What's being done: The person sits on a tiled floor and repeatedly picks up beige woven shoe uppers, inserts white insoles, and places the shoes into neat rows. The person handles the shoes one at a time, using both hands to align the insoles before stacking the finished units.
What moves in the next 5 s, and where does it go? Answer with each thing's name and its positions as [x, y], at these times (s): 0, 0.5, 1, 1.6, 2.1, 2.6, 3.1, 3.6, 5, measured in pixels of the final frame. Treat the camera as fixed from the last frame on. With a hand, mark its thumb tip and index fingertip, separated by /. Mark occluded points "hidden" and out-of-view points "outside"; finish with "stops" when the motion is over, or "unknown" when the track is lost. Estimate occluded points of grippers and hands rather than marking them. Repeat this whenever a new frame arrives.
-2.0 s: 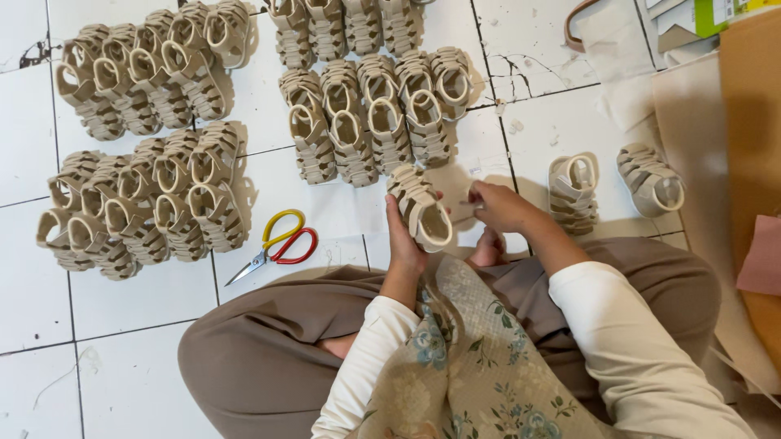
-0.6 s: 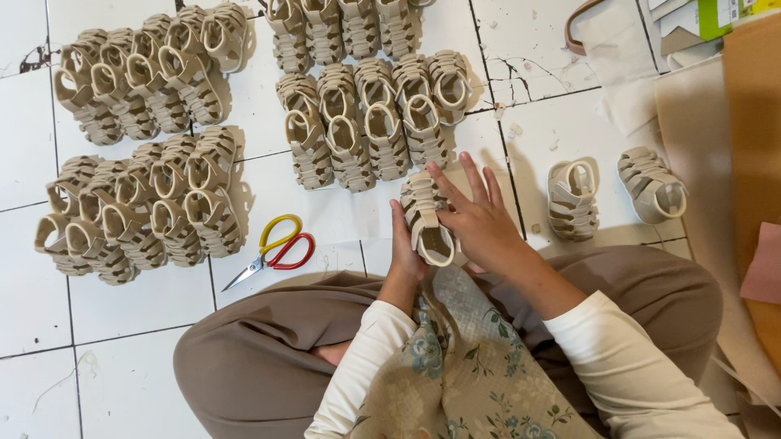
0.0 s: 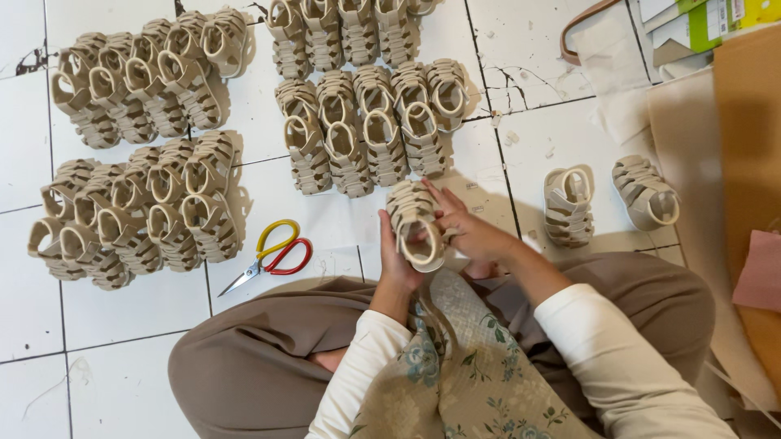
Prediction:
beige woven sandal: [415, 226] [493, 156] [460, 137] stops
beige woven sandal: [569, 205] [569, 205] [569, 205] [568, 202] [556, 229] [517, 212] [418, 225] [414, 223] [421, 223]
left hand: [378, 213]/[422, 203] [452, 230]/[442, 210] [461, 266]/[457, 239] [455, 256]/[448, 228] [447, 246]/[443, 229] [424, 217]/[470, 231] [385, 209]/[417, 201] [385, 214]/[413, 200] [392, 213]/[417, 202]
right hand: [439, 247]/[414, 237] [487, 149]/[495, 139] [452, 139]/[463, 124] [551, 182]/[562, 168] [596, 160]/[559, 167] [547, 200]/[519, 176] [496, 209]/[487, 198] [489, 212]/[489, 207] [491, 211]/[488, 210]

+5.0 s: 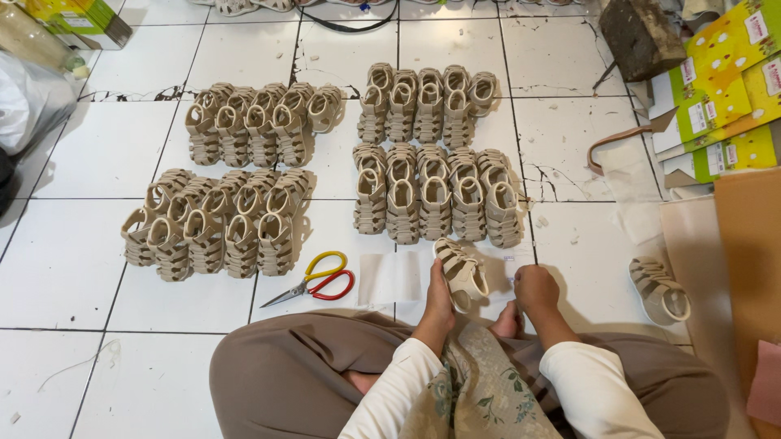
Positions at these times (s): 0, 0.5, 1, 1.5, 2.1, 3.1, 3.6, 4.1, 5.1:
small white label sticker: hidden hidden hidden hidden hidden [524, 277] hidden hidden [514, 229]
left hand: [435, 260]/[456, 257] [436, 261]/[458, 257] [437, 262]/[458, 258] [439, 260]/[461, 259] [436, 261]/[457, 256] [432, 260]/[452, 255] [437, 256]/[474, 260] [438, 256]/[464, 256] [431, 255]/[451, 263]
right hand: [519, 279]/[516, 278] [517, 280]/[516, 276] [516, 281]/[516, 281] [516, 280]/[516, 277] [518, 280]/[515, 281] [528, 277]/[529, 278] [509, 280]/[505, 269] [491, 281]/[483, 267] [527, 263]/[520, 237]

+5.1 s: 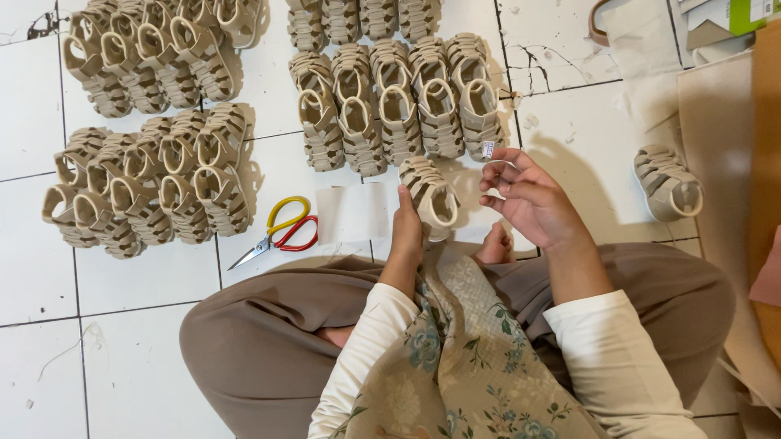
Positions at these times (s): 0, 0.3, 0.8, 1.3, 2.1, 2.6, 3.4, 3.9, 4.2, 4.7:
small white label sticker: [488, 149] [488, 152] [445, 180] [448, 180] hidden hidden hidden hidden hidden hidden
left hand: [400, 186]/[426, 189] [398, 187]/[393, 173] [434, 195]/[432, 187] [430, 199]/[421, 178] [163, 254]/[135, 268] [395, 198]/[444, 192] [400, 195]/[439, 188] [398, 194]/[440, 186] [387, 197]/[434, 190] [391, 196]/[420, 186]
right hand: [505, 190]/[497, 158] [506, 191]/[495, 161] [472, 205]/[455, 183] [473, 204]/[456, 183] [442, 217]/[453, 177] [464, 227]/[468, 185] [458, 215]/[450, 197] [463, 221]/[443, 198] [463, 219]/[431, 200] [452, 223]/[436, 206]

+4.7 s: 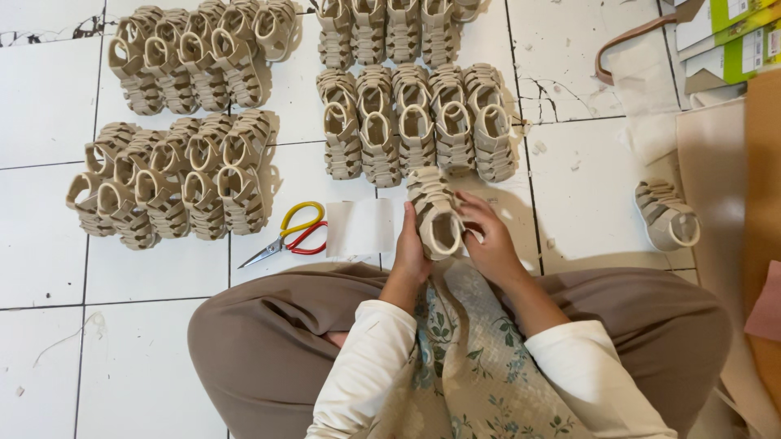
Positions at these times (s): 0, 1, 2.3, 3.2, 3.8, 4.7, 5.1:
beige woven sandal: [436, 212] [289, 140] [279, 69] stops
beige woven sandal: [666, 215] [666, 215] [647, 209] [530, 187] [431, 216] [437, 218] [430, 214]
left hand: [405, 205]/[433, 199] [196, 157]/[200, 144] [327, 157]/[331, 150] [451, 237]/[455, 231] [407, 186]/[438, 191] [419, 196]/[432, 198] [403, 193]/[429, 192]
right hand: [463, 234]/[450, 216] [281, 121]/[290, 123] [613, 204]/[645, 171] [586, 194]/[545, 161] [512, 192]/[507, 187] [489, 199]/[489, 197] [496, 194]/[497, 191]

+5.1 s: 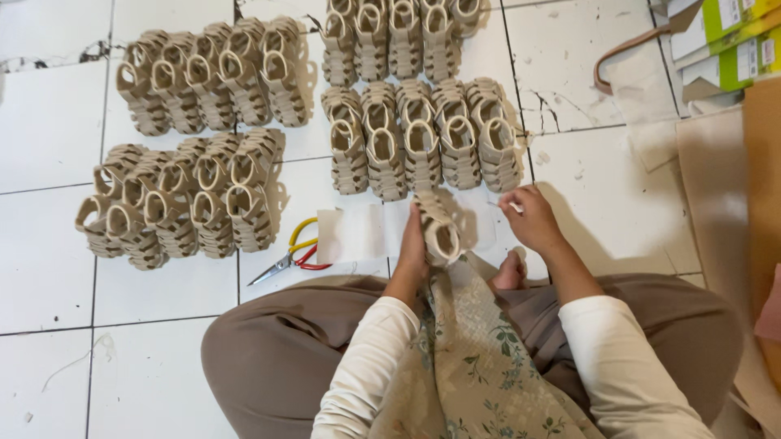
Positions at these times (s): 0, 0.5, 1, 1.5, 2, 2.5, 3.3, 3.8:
beige woven sandal: [437, 227] [434, 217] [441, 219] [440, 220] [439, 220] [428, 219] outside [480, 33]
left hand: [411, 207]/[436, 205] [400, 200]/[447, 198] [408, 202]/[451, 202] [407, 201]/[453, 200] [406, 202]/[452, 202] [395, 206]/[441, 201] [460, 206]/[474, 204] [484, 220]/[493, 220]
right hand: [503, 206]/[503, 203] [483, 228]/[472, 218] [473, 230]/[459, 218] [467, 226]/[458, 215] [471, 231]/[455, 216] [455, 240]/[428, 219] outside [472, 44]/[481, 32]

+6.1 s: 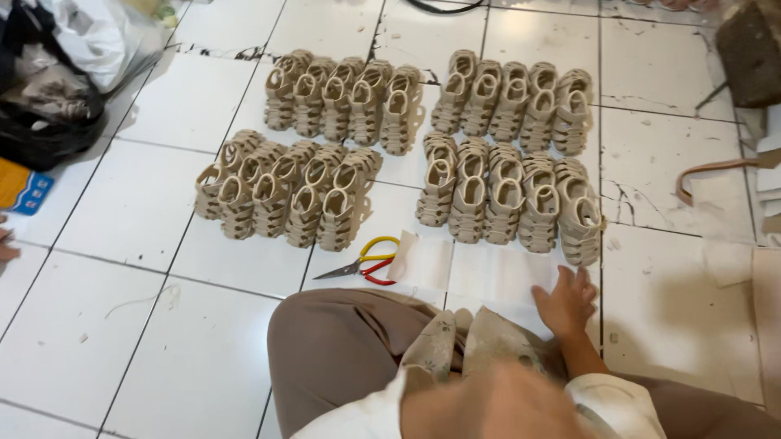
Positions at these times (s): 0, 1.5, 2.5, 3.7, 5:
white sticker backing sheet: [476, 271] [489, 282] [501, 291] [394, 256] [360, 257]
right hand: [534, 290]/[560, 270] [486, 276]/[492, 265] [487, 288]/[483, 271] [389, 257]/[374, 233] [363, 259]/[360, 230]

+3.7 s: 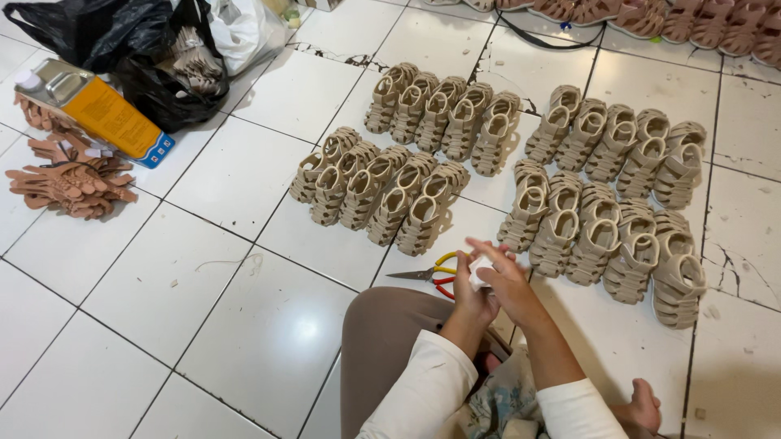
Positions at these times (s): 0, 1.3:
white sticker backing sheet: [481, 272] [454, 266]
left hand: [458, 253]/[491, 245] [440, 252]/[442, 244]
right hand: [482, 272]/[470, 246] [461, 269]/[459, 241]

